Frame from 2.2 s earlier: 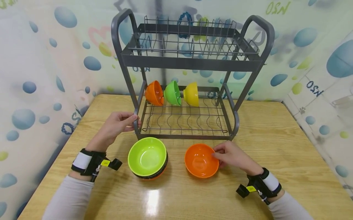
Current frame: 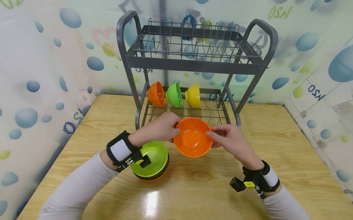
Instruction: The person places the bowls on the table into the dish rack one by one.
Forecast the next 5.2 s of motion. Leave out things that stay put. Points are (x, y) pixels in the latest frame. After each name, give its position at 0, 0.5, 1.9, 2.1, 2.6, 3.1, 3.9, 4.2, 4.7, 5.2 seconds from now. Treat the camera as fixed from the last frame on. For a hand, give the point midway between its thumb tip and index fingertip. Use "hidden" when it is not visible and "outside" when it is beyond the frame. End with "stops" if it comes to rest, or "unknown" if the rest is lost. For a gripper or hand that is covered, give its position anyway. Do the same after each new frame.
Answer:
small orange bowl: (192, 137) (195, 126) (214, 84) (215, 85) (221, 85) (221, 87) (219, 87) (218, 87) (219, 92) (220, 92)
left hand: (180, 131) (182, 117) (207, 68) (207, 76) (210, 81) (208, 87) (212, 92) (211, 94) (211, 96) (214, 97)
right hand: (203, 133) (210, 131) (234, 125) stops

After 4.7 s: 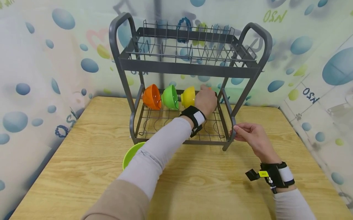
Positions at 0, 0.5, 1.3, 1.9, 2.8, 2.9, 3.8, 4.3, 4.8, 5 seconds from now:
small orange bowl: (215, 94) (215, 94) (206, 100) stops
large lime green bowl: (132, 155) (132, 155) (132, 155) (132, 155) (140, 163) (140, 163) (144, 152) (157, 145) (171, 146) (173, 148)
left hand: (207, 99) (210, 100) (181, 111) (150, 140) (138, 147) (138, 147) (142, 132) (156, 125) (169, 127) (172, 129)
right hand: (230, 128) (230, 128) (230, 128) (230, 128) (230, 128) (230, 128) (231, 128) (233, 127) (196, 154) (186, 163)

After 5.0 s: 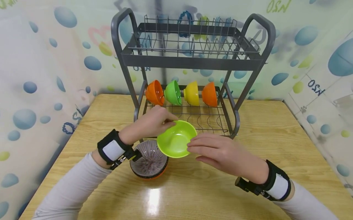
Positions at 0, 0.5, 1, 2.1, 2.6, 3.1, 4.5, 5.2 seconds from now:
large lime green bowl: (176, 139) (178, 140) (182, 128) (208, 107) (212, 113) (216, 115) stops
left hand: (175, 124) (173, 125) (144, 112) (136, 115) stops
right hand: (190, 156) (188, 153) (192, 141) (214, 108) (219, 111) (220, 112) (231, 111) (231, 120)

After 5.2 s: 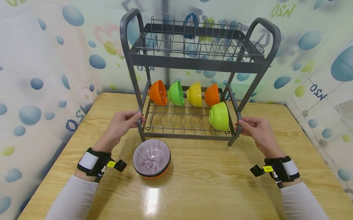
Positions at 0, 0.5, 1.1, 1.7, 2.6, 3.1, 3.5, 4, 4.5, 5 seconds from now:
purple striped bowl: (151, 157) (151, 157) (152, 155) (153, 154) (160, 147) (169, 144) (174, 147) (177, 150) (178, 151) (182, 136)
left hand: (138, 114) (148, 150) (154, 178) (156, 176) (161, 165) (168, 162) (169, 167) (172, 173) (173, 168) (134, 113)
right hand: (234, 121) (235, 122) (234, 122) (235, 122) (235, 122) (240, 122) (212, 140) (189, 161) (188, 160) (191, 147)

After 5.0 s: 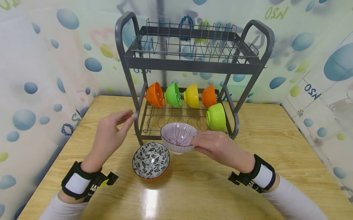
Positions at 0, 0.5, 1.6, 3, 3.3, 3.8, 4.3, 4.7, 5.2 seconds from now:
purple striped bowl: (179, 137) (184, 116) (192, 116) stops
right hand: (188, 149) (191, 123) (194, 115) (190, 117) (193, 117) (227, 111) (232, 121) (232, 123) (231, 124)

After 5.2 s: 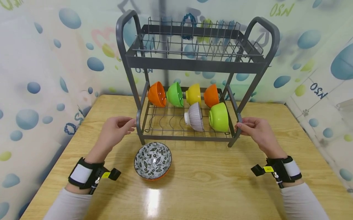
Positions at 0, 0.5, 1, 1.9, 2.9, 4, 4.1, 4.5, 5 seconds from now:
black and white floral bowl: (153, 161) (153, 161) (154, 160) (152, 160) (153, 152) (167, 156) (167, 156) (167, 155) (166, 137)
left hand: (131, 120) (139, 149) (142, 154) (142, 147) (143, 136) (154, 144) (154, 144) (157, 141) (134, 118)
right hand: (234, 123) (235, 123) (235, 123) (235, 123) (241, 120) (178, 168) (179, 168) (179, 167) (178, 149)

